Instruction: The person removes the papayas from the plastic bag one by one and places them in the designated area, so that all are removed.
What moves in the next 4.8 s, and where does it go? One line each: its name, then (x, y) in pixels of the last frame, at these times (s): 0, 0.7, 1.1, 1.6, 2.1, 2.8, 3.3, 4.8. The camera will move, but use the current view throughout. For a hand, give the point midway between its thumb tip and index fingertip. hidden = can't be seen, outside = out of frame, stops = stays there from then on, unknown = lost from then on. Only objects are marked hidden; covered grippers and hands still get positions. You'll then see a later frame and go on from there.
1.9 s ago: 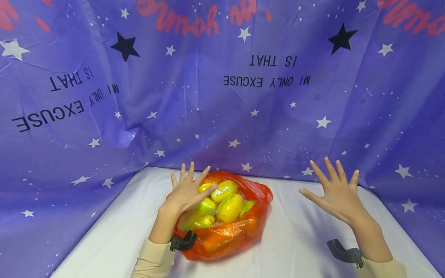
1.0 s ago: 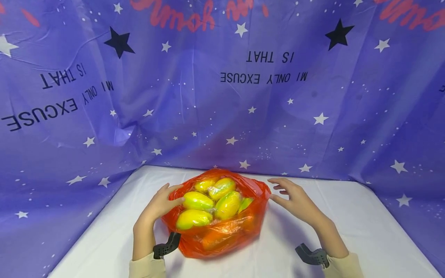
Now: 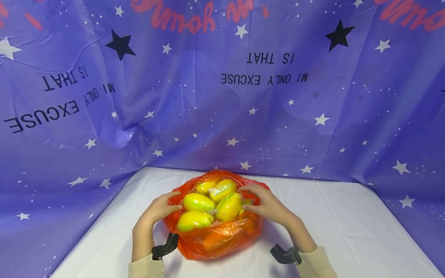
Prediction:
yellow-green papaya in clear wrap: (229, 207) (229, 207) (229, 207) (228, 209) (227, 210) (225, 210) (225, 208) (234, 193)
right hand: (240, 200) (232, 205) (229, 206) (227, 207) (225, 209) (222, 212) (223, 209) (233, 193)

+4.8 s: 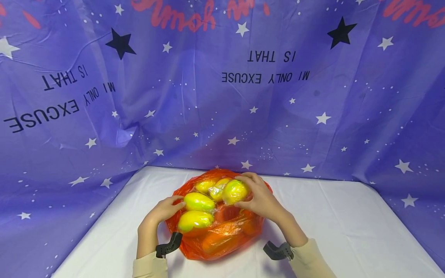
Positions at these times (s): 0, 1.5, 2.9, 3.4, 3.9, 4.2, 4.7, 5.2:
yellow-green papaya in clear wrap: (235, 192) (259, 192) (282, 187) (289, 192) (291, 199) stops
right hand: (234, 192) (258, 191) (282, 188) (288, 192) (290, 198) stops

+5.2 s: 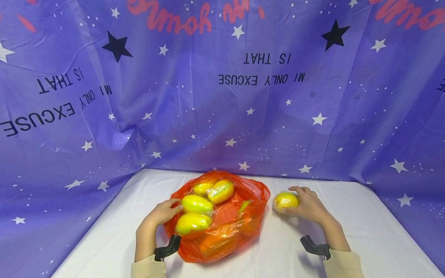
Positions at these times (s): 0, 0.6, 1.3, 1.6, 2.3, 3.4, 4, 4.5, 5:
right hand: (286, 201) (284, 198) (277, 192) (266, 195) (249, 199) (219, 207) (210, 210) (203, 215) (199, 217)

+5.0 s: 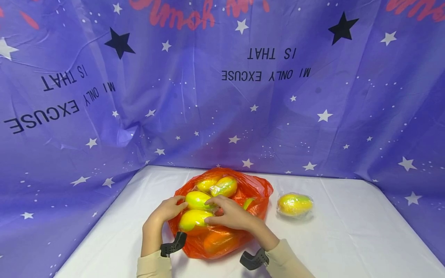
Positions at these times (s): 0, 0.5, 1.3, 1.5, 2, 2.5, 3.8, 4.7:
yellow-green papaya in clear wrap: (197, 220) (197, 220) (197, 221) (196, 220) (197, 218) (198, 215) (210, 200) (226, 198)
right hand: (203, 214) (199, 221) (199, 219) (199, 218) (201, 215) (203, 210) (218, 197) (234, 198)

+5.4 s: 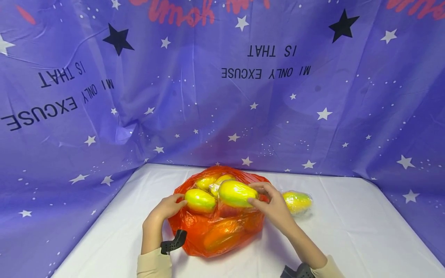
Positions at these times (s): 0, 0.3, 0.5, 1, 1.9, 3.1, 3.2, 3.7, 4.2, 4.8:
yellow-green papaya in clear wrap: (238, 194) (245, 196) (250, 199) (261, 201) (283, 212) (296, 223) stops
right hand: (248, 194) (256, 196) (261, 197) (273, 200) (297, 210) (309, 219) stops

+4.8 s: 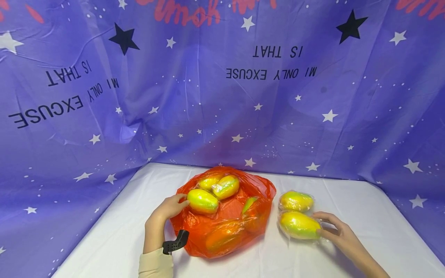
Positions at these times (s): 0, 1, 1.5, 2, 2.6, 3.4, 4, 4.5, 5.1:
right hand: (315, 223) (318, 220) (313, 214) (295, 209) (267, 202) (237, 196) (226, 205) (223, 215) (221, 219)

